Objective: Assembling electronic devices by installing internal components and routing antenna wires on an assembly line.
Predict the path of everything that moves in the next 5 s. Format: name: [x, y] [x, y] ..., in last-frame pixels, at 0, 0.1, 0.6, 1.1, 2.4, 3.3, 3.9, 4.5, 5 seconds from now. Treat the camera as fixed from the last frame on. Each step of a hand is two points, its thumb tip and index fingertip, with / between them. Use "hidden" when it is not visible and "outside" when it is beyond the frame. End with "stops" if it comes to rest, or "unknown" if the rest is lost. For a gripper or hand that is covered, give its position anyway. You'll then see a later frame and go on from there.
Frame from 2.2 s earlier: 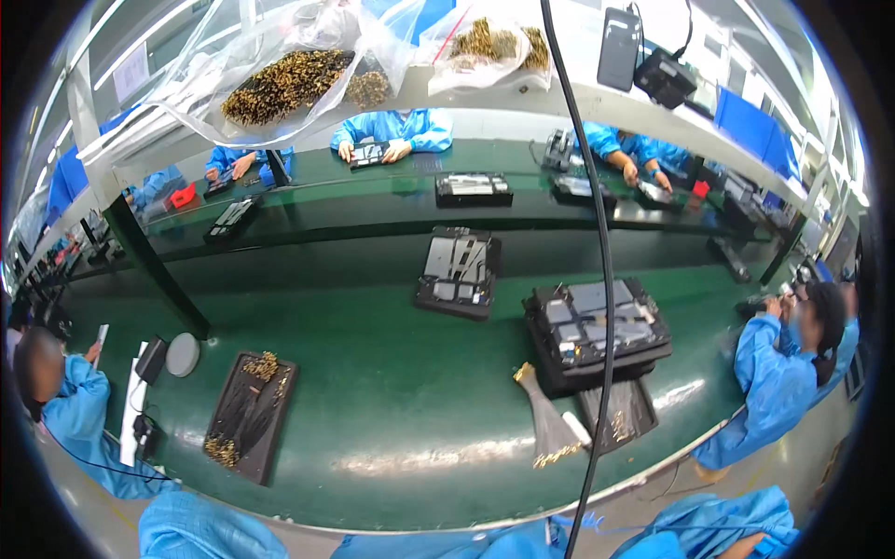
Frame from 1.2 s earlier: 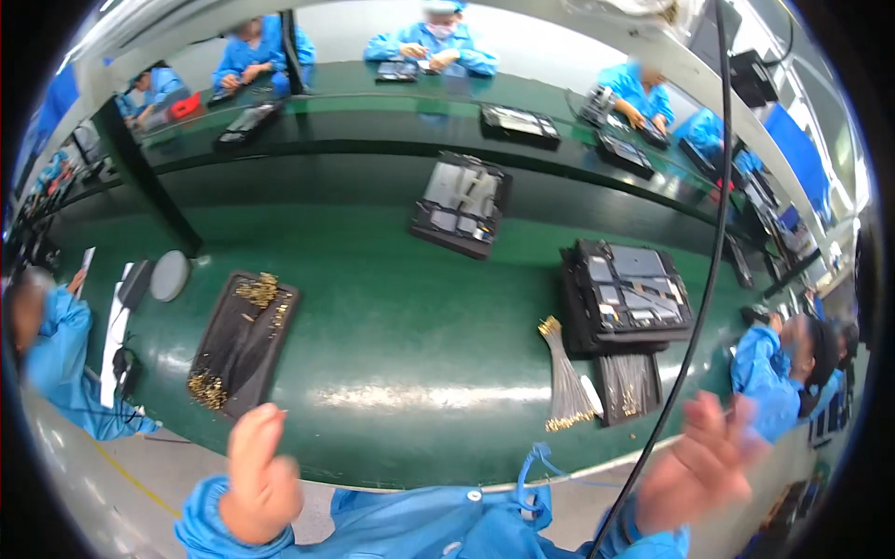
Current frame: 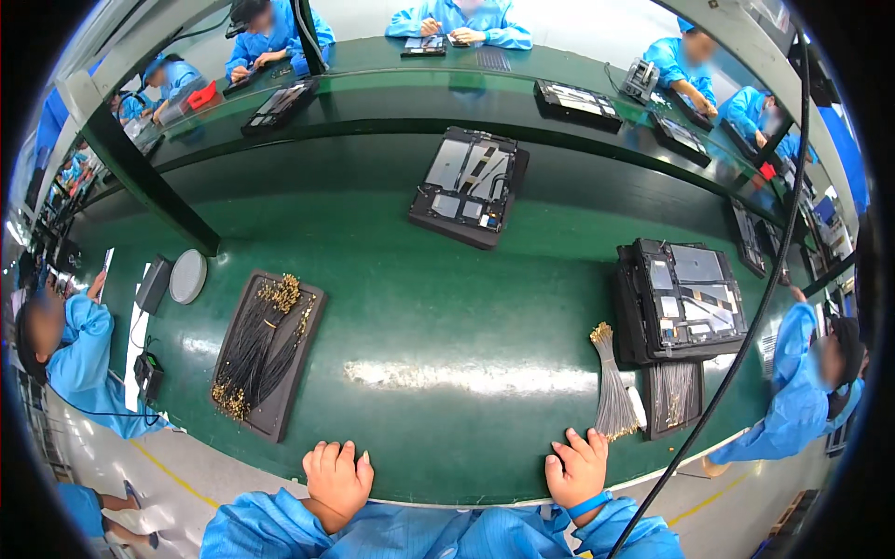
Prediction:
open tablet chassis on black foam pad: [468, 184] [468, 184] [468, 184] [464, 159] [497, 315] stops
black tray of black antenna wires: [268, 355] [268, 355] [268, 355] [268, 355] [268, 355] [304, 363] [318, 375] stops
bundle of black gold-tipped wires: [257, 345] [257, 345] [257, 345] [257, 345] [257, 345] [294, 362] [307, 363] [308, 359] [323, 364]
yellow rubber band: hidden hidden [277, 307] hidden hidden [298, 337] [302, 351] [294, 354] [312, 360]
left hand: [363, 456]/[351, 443] [363, 458]/[351, 445] [413, 269]/[413, 277] [406, 192]/[405, 201] [405, 326]/[375, 300] [349, 409]/[334, 398] [319, 373]/[308, 363] [322, 372]/[312, 344] [326, 383]/[320, 359]

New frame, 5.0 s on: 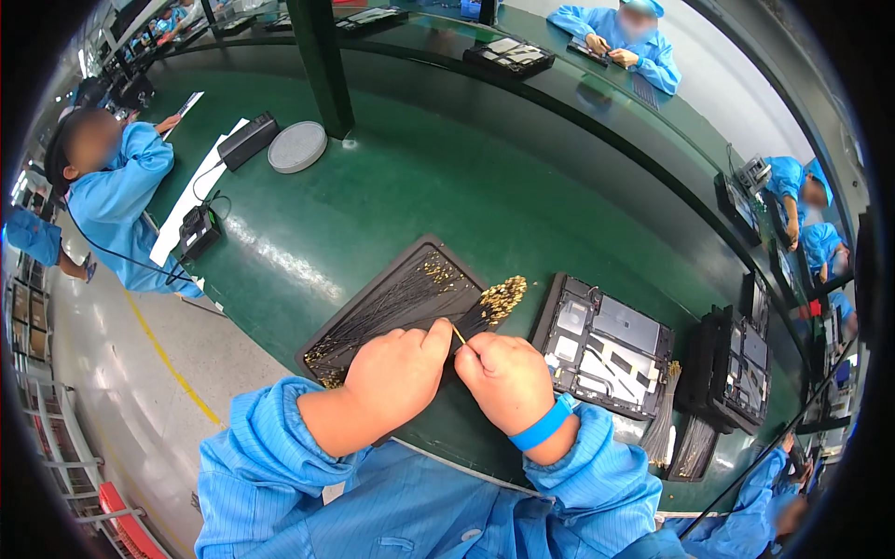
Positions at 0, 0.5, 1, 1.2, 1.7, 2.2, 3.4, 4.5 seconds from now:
black tray of black antenna wires: [394, 328] [394, 328] [394, 328] [394, 328] [394, 328] [394, 328] [394, 336] [413, 330]
bundle of black gold-tipped wires: [447, 337] [454, 353] [410, 336] [409, 329] [412, 327] [410, 326] [391, 322] [414, 315]
left hand: [433, 355]/[437, 327] [444, 372]/[450, 340] [403, 342]/[407, 311] [427, 346]/[408, 307] [419, 359]/[395, 315] [416, 350]/[405, 328] [393, 381]/[372, 346] [355, 353]/[329, 315]
right hand: [464, 351]/[474, 355] [560, 285]/[551, 294] [535, 428]/[530, 430] [527, 432]/[519, 432] [574, 369]/[553, 369] [501, 419]/[490, 422] [431, 318]/[443, 285] [421, 393]/[428, 361]

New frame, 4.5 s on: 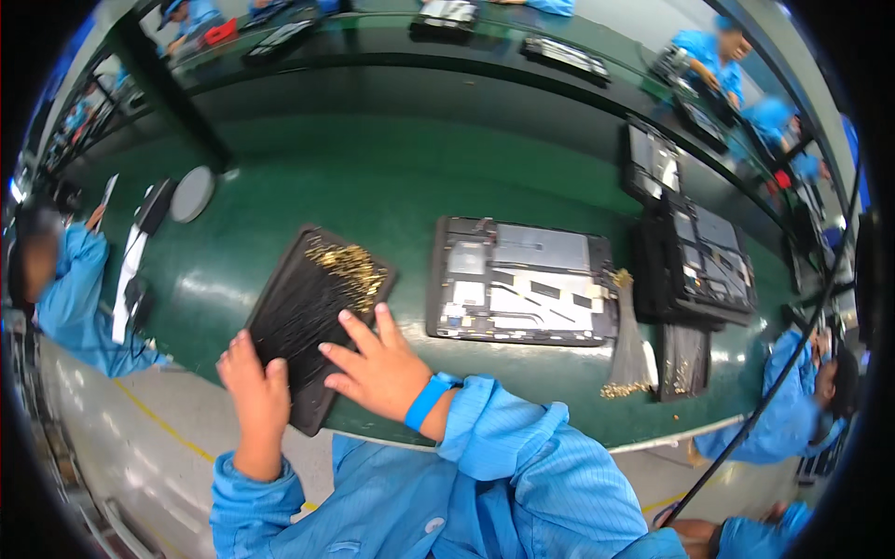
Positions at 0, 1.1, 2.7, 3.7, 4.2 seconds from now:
open tablet chassis on black foam pad: [522, 282] [522, 282] [510, 291] [501, 285] [499, 280]
open tablet chassis on black foam pad: [652, 161] [652, 161] [652, 161] [652, 161] [583, 144]
bundle of black gold-tipped wires: [308, 310] [290, 316] stops
small white hand tool: [650, 363] [650, 363] [604, 346] [590, 354] [580, 364]
left hand: [274, 363]/[241, 336] [538, 335]/[531, 307] [422, 363]/[409, 329] [510, 238]/[485, 223] [522, 139]/[506, 160]
right hand: [334, 383]/[330, 349] [708, 352]/[694, 349] [581, 344]/[594, 329] [570, 343]/[575, 335] [559, 355]/[562, 349]

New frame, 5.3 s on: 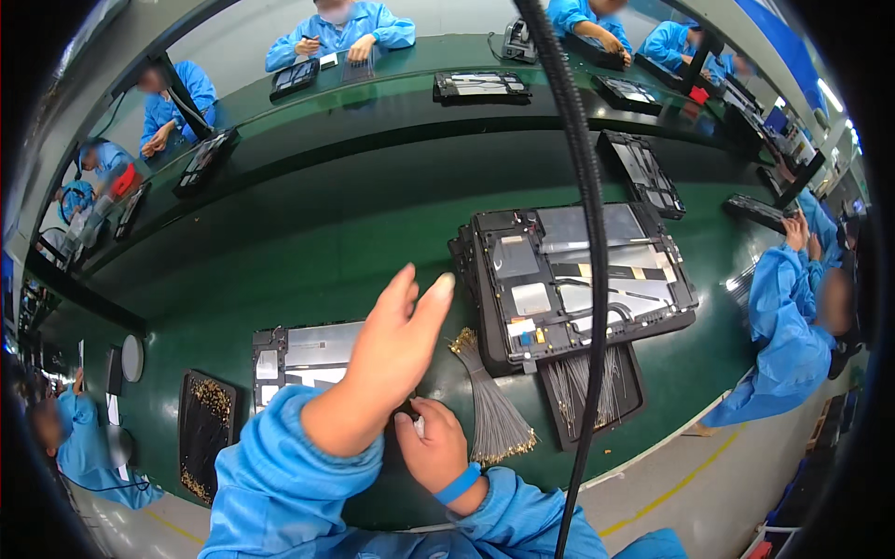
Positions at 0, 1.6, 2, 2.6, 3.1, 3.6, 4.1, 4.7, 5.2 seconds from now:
small white hand tool: [418, 426] hidden hidden outside [393, 484] [378, 449] [385, 448] [362, 461] [366, 484]
thin black antenna wire: hidden hidden hidden hidden hidden hidden [243, 439] [303, 442] [270, 459]
left hand: [438, 285]/[407, 272] [338, 485]/[322, 467] [331, 483]/[316, 466] [307, 471]/[298, 461] [209, 425]/[206, 422] [205, 425]/[198, 418] [243, 450]/[234, 443] [281, 453]/[274, 441] [311, 467]/[307, 454]

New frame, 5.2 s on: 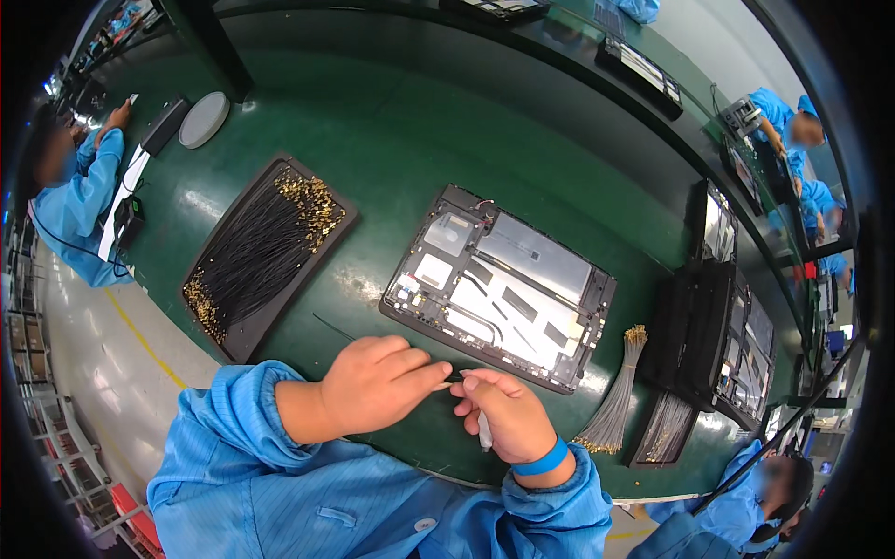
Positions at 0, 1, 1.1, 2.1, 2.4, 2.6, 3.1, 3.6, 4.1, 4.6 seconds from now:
small white hand tool: [484, 429] [487, 339] [487, 339] [492, 339] [493, 337] [488, 339] hidden hidden hidden hidden
thin black antenna wire: [366, 347] [354, 322] [353, 322] [356, 309] [431, 385] [443, 384] [426, 365] [426, 351] stops
thin gray antenna wire: hidden hidden hidden hidden hidden hidden hidden [609, 407] [629, 433] [512, 445]
left hand: [427, 383]/[440, 369] [429, 347]/[444, 331] [429, 347]/[444, 331] [370, 304]/[382, 309] [425, 395]/[422, 384] [429, 373]/[437, 376] [407, 339]/[416, 353] [396, 324]/[416, 347] [444, 389]/[435, 374] [487, 467]/[519, 456]
right hand: [471, 379]/[456, 377] [513, 340]/[523, 314] [511, 338]/[520, 317] [530, 301]/[518, 290] [536, 302]/[524, 285] [527, 296]/[514, 280] [438, 290]/[437, 290] [599, 455]/[606, 449] [633, 476]/[626, 472] [522, 471]/[522, 465]

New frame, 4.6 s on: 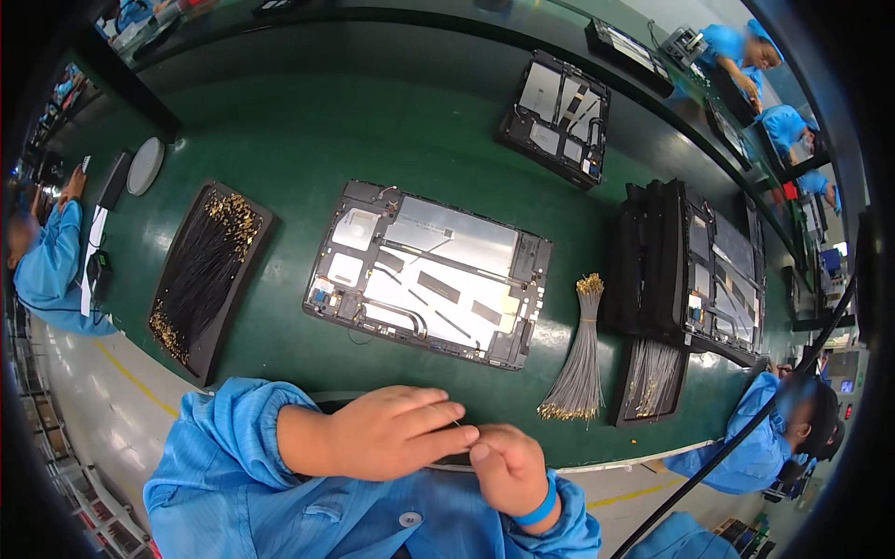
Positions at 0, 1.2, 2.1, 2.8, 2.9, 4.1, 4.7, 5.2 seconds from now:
open tablet chassis on black foam pad: [428, 275] [428, 275] [425, 276] [294, 67] stops
small white hand tool: hidden [500, 365] [532, 398] [474, 383] [479, 384] [439, 390] [450, 413] [466, 404]
thin gray antenna wire: [459, 423] [461, 358] hidden hidden hidden hidden hidden hidden
thin black antenna wire: hidden hidden hidden hidden hidden hidden [303, 330] [335, 269]
left hand: [438, 449]/[467, 435] [441, 369]/[452, 352] [273, 216]/[301, 231] [378, 100]/[384, 139] [440, 97]/[421, 137] [254, 249]/[249, 248] [387, 373]/[402, 349] [355, 342]/[346, 300]
right hand: [474, 450]/[474, 443] [526, 362]/[539, 341] [536, 321]/[506, 341] [453, 373]/[457, 349] [454, 378]/[458, 352] [413, 382]/[418, 363] [431, 354]/[414, 359] [451, 354]/[435, 359]

